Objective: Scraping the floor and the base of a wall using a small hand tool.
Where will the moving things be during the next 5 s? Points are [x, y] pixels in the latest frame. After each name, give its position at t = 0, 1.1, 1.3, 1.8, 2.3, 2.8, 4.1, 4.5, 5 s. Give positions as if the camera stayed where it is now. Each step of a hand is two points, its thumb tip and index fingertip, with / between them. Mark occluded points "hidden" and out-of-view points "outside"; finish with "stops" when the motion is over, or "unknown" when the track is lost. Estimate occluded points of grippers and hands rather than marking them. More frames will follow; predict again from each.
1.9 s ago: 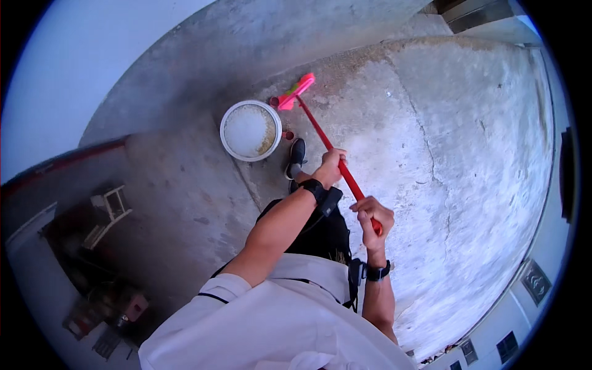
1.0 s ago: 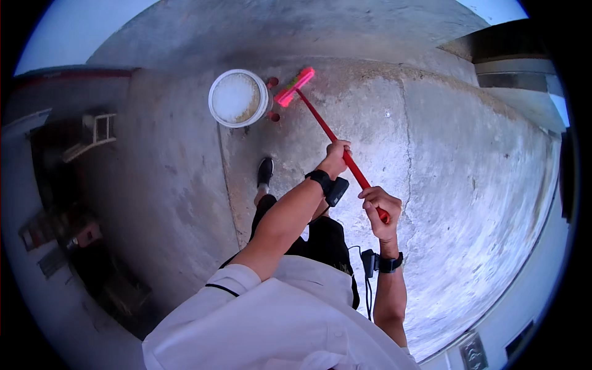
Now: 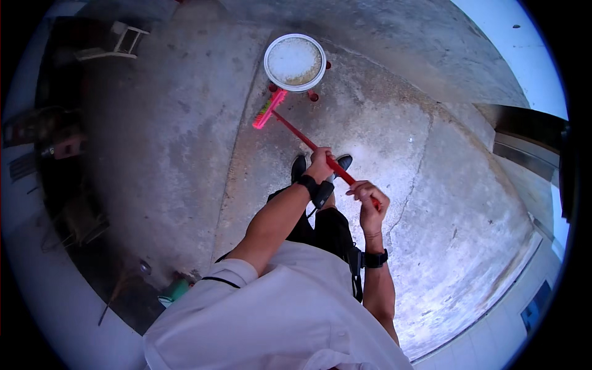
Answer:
red long-handled broom with pink head: [304, 140] [316, 174] [380, 224] [341, 185] [398, 190] [406, 144] [463, 126] [458, 122] [460, 129]
left hand: [330, 148]/[327, 152] [334, 194]/[329, 196] [381, 242]/[376, 241] [349, 188]/[344, 189] [398, 201]/[392, 201] [405, 156]/[400, 158] [447, 157]/[447, 158] [442, 149]/[442, 149] [448, 153]/[448, 153]
right hand: [365, 191]/[361, 200] [349, 251]/[345, 257] [362, 290]/[359, 294] [380, 249]/[380, 256] [410, 259]/[408, 266] [433, 205]/[432, 213] [481, 173]/[478, 178] [489, 176]/[484, 184] [487, 176]/[484, 182]

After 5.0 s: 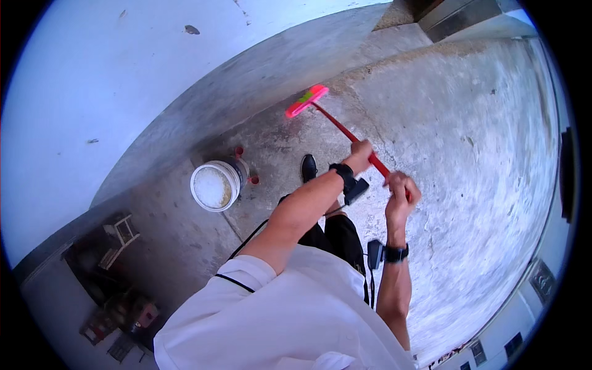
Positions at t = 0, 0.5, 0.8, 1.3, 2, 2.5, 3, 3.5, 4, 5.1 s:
red long-handled broom with pink head: [347, 133] [352, 183] [316, 202] [232, 288] [173, 314] [188, 296] [187, 290] [177, 298] [153, 288] [176, 304]
small scraper with gray handle and yellow head: hidden hidden hidden hidden hidden [118, 240] [118, 240] [118, 240] hidden [172, 300]
left hand: [368, 145]/[369, 146] [388, 184]/[385, 184] [352, 174]/[356, 175] [254, 247]/[259, 244] [183, 295]/[183, 292] [186, 295]/[186, 295] [185, 288]/[186, 289] [177, 298]/[176, 300] [152, 287]/[150, 285] [172, 303]/[169, 301]
right hand: [394, 179]/[392, 192] [388, 240]/[390, 250] [373, 243]/[383, 253] [214, 330]/[227, 331] [168, 333]/[166, 331] [127, 289]/[127, 287] [128, 243]/[129, 241] [123, 236]/[124, 233] [125, 236]/[125, 232] [170, 293]/[175, 294]

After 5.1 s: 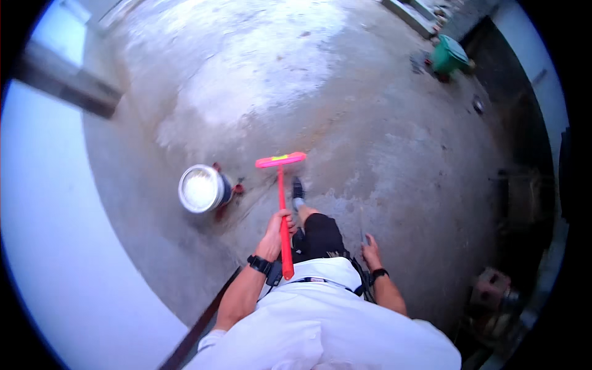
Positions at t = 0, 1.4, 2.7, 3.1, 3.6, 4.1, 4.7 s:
red long-handled broom with pink head: [282, 205] [404, 167] [438, 143] [443, 149] [444, 155] [443, 156] [440, 158]
small scraper with gray handle and yellow head: [364, 239] [466, 213] [449, 206] [454, 163] [445, 146] [453, 152] [444, 200]
left hand: [290, 215]/[287, 218] [408, 171]/[407, 173] [438, 146]/[439, 148] [443, 148]/[444, 150] [445, 156]/[444, 158] [443, 158]/[443, 160] [441, 161]/[439, 159]
right hand: [363, 246]/[365, 239] [455, 230]/[457, 231] [446, 217]/[448, 213] [452, 170]/[453, 166] [442, 150]/[441, 147] [451, 156]/[452, 154] [445, 212]/[444, 206]

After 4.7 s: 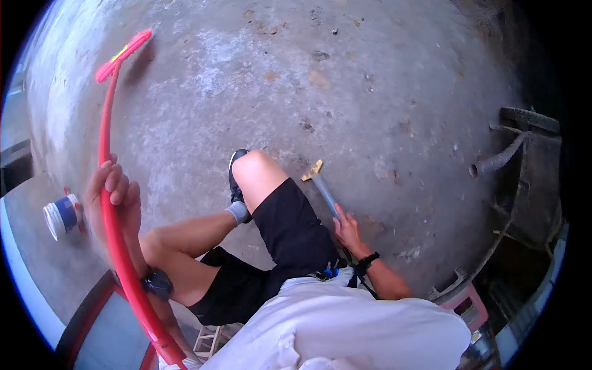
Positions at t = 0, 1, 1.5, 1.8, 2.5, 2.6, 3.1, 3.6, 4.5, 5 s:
red long-handled broom with pink head: [105, 153] [102, 115] [107, 115] [119, 94] [127, 86] [130, 87] [143, 64] [168, 69] [136, 76] [134, 96]
small scraper with gray handle and yellow head: [326, 193] [407, 169] [410, 157] [399, 158] [381, 218] [368, 225] [393, 194] [371, 270] [409, 236] [417, 207]
left hand: [104, 164]/[114, 153] [96, 121]/[99, 126] [102, 122]/[103, 124] [113, 91]/[116, 95] [126, 75]/[126, 79] [128, 77]/[128, 83] [138, 58]/[138, 64] [167, 75]/[165, 73] [151, 63]/[149, 62] [139, 81]/[138, 86]
right hand: [337, 215]/[337, 201] [402, 180]/[411, 173] [406, 172]/[412, 166] [394, 178]/[401, 171] [378, 231]/[387, 226] [366, 235]/[374, 229] [381, 211]/[389, 205] [364, 274]/[367, 275] [405, 250]/[409, 252] [407, 224]/[414, 220]

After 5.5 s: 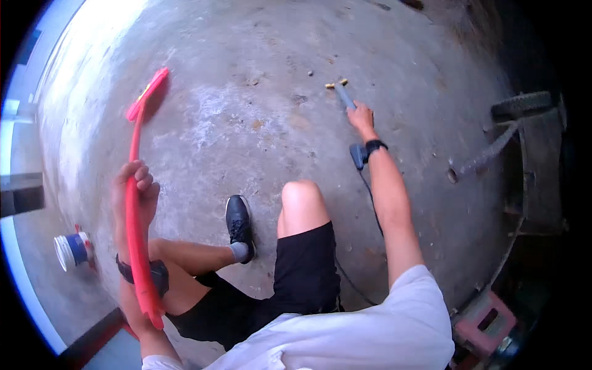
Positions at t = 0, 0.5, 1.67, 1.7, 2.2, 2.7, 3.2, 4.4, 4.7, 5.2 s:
red long-handled broom with pink head: [133, 162] [114, 159] [117, 162] [118, 163] [115, 201] [128, 201] [134, 199] [42, 234] [37, 226] [30, 208]
small scraper with gray handle and yellow head: [345, 97] [268, 84] [265, 125] [270, 131] [284, 145] [273, 137] [264, 122] [61, 135] [28, 153] [11, 156]
left hand: [136, 159]/[140, 160] [123, 165]/[125, 161] [140, 162]/[138, 162] [141, 167]/[140, 167] [138, 215]/[136, 215] [150, 214]/[152, 213] [161, 210]/[159, 212] [39, 221]/[39, 225] [35, 210]/[34, 215] [28, 192]/[28, 195]
right hand: [351, 111]/[357, 104] [277, 95]/[280, 88] [274, 134]/[279, 125] [278, 144]/[283, 135] [291, 164]/[297, 149] [282, 155]/[287, 141] [271, 143]/[278, 130] [54, 138]/[66, 126] [23, 156]/[27, 153] unknown

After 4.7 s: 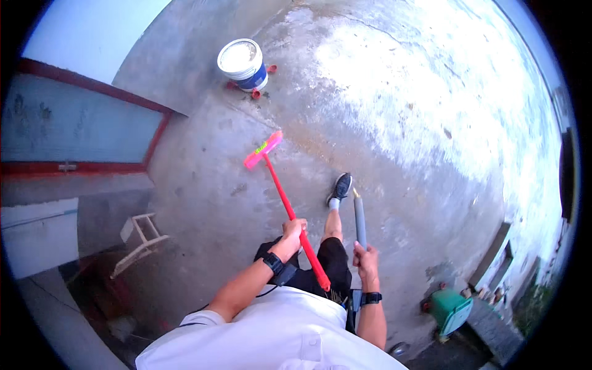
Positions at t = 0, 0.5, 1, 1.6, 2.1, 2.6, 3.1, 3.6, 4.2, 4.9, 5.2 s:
red long-handled broom with pink head: [288, 206] [304, 150] [302, 99] [284, 86] [288, 64] [282, 64] [278, 67] [284, 58] [286, 50] [281, 42] [278, 42]
small scraper with gray handle and yellow head: [360, 221] [380, 121] [345, 57] [265, 48] [304, 18] [278, 27] [295, 14] [292, 19] [281, 27] [288, 18] [282, 24]
left hand: [305, 220]/[301, 223] [324, 155]/[321, 158] [319, 94]/[318, 97] [306, 72]/[307, 76] [297, 55]/[299, 53] [281, 64]/[284, 61] [276, 68]/[277, 67] [278, 59]/[277, 59] [284, 51]/[284, 49] [280, 42]/[277, 42] [276, 41]/[275, 42]
right hand: [355, 246]/[355, 246] [385, 146]/[391, 149] [362, 73]/[370, 70] [277, 49]/[280, 46] [311, 16]/[308, 14] [284, 25]/[282, 25] [304, 10]/[298, 10] [303, 16]/[296, 15] [290, 21]/[282, 23] [296, 13]/[289, 14] [290, 19]/[284, 20]

